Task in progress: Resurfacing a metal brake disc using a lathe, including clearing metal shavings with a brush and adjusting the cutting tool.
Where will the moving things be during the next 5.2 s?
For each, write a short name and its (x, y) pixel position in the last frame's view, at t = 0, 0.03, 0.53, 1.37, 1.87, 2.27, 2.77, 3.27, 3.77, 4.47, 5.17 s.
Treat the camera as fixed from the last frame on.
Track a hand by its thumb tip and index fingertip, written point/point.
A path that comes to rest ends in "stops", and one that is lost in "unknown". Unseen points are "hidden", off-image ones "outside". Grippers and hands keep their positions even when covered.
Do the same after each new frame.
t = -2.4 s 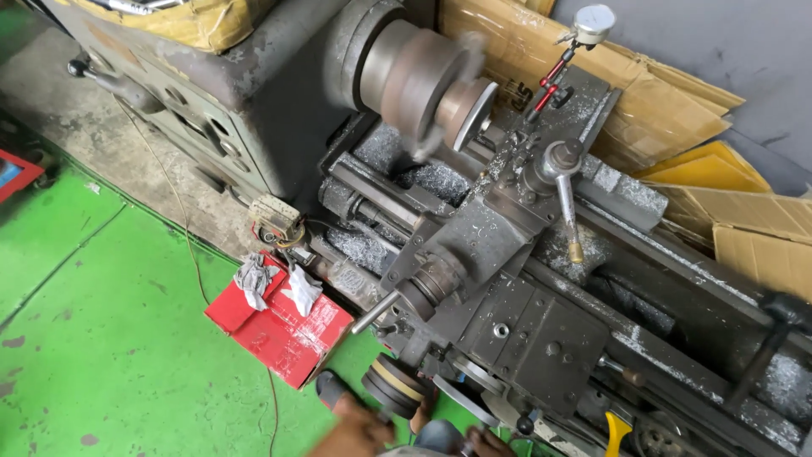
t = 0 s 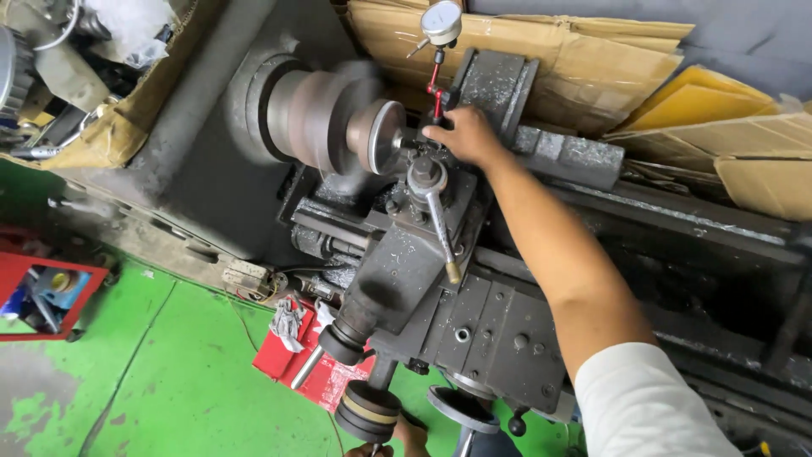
dial indicator on red magnetic stand: (436, 89) (436, 89) (479, 75) (481, 59) stops
cross-slide handwheel with brass ring: hidden hidden hidden (356, 422) (367, 414) (347, 423) (357, 418) (360, 416) (340, 413) (343, 411) (333, 413)
silver carriage handwheel: (462, 410) (462, 410) (462, 410) (462, 410) (462, 410) (461, 412) (465, 411) (448, 416) (456, 405) (441, 408) (441, 409)
right hand: (425, 135)/(438, 126) (423, 135)/(436, 128) (465, 122)/(477, 113) (623, 154)/(624, 155) (599, 400)/(601, 400) outside/(447, 448) (499, 441)/(482, 443) (435, 433)/(423, 441) (455, 427)/(456, 438) (464, 443)/(448, 450) (455, 441)/(444, 445)

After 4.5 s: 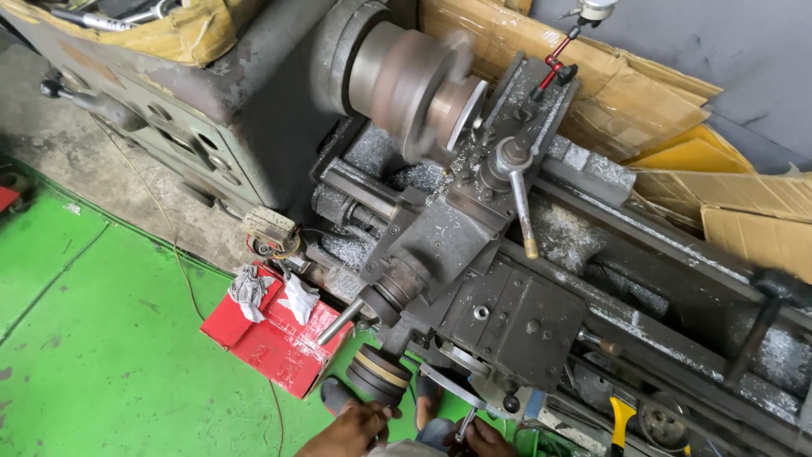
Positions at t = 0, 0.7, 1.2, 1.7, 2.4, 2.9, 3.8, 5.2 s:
left hand: (386, 427)/(381, 437) (389, 433)/(392, 427) (388, 415)/(397, 435) (383, 413)/(395, 435) (389, 415)/(396, 434) (389, 415)/(396, 431) (292, 324)/(310, 322) (400, 322)/(362, 299)
right hand: (471, 420)/(452, 426) (464, 417)/(448, 422) (462, 417)/(446, 420) (451, 416)/(441, 425) (448, 415)/(439, 422) (444, 414)/(433, 417) (443, 414)/(433, 418) (487, 426)/(479, 433)

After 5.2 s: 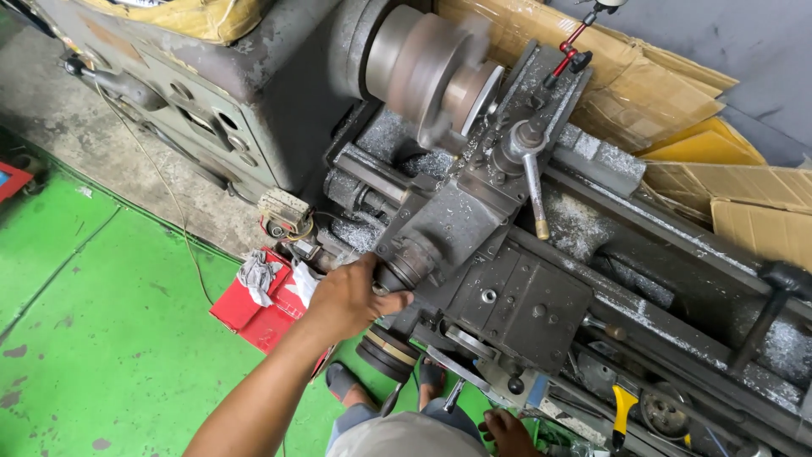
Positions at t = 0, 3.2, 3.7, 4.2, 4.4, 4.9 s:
left hand: (411, 299)/(374, 276) (412, 301)/(377, 284) (393, 285)/(384, 322) (398, 312)/(364, 266) (403, 308)/(371, 289) (396, 314)/(370, 273)

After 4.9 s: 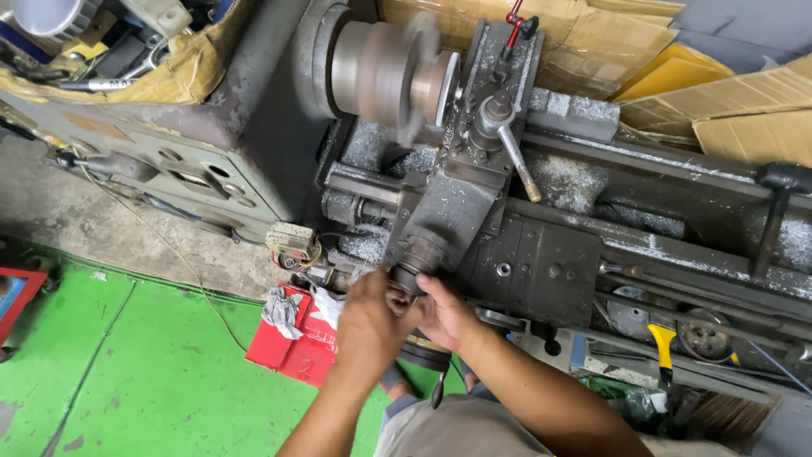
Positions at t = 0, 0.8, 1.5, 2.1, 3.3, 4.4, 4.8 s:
left hand: (423, 303)/(388, 272) (413, 280)/(406, 295) (420, 299)/(388, 291) (427, 310)/(384, 269) (423, 298)/(389, 295) (413, 306)/(418, 283) (390, 273)/(400, 313)
right hand: (419, 284)/(401, 291) (424, 271)/(411, 281) (419, 274)/(407, 293) (406, 272)/(402, 276) (419, 275)/(413, 298) (434, 290)/(411, 298) (501, 328)/(469, 326)

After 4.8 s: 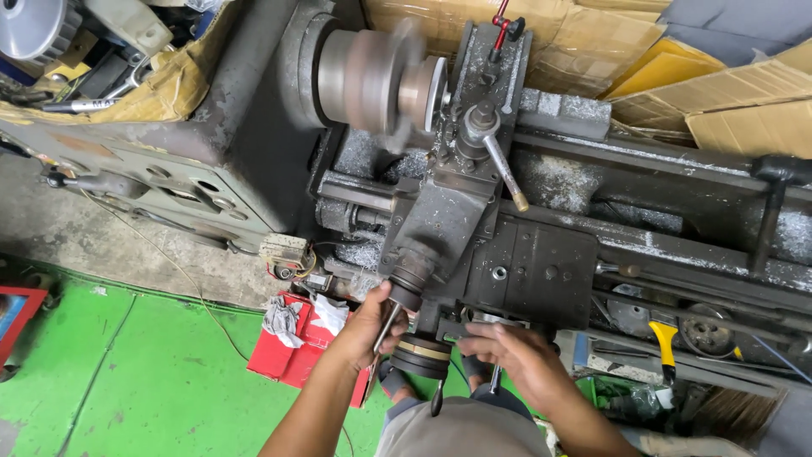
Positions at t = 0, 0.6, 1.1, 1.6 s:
left hand: (387, 280)/(398, 320) (400, 285)/(372, 290) (392, 307)/(384, 318) (384, 305)/(371, 307)
right hand: (498, 331)/(468, 330) (534, 336)/(506, 333) (540, 337)/(512, 331) (545, 379)/(535, 392)

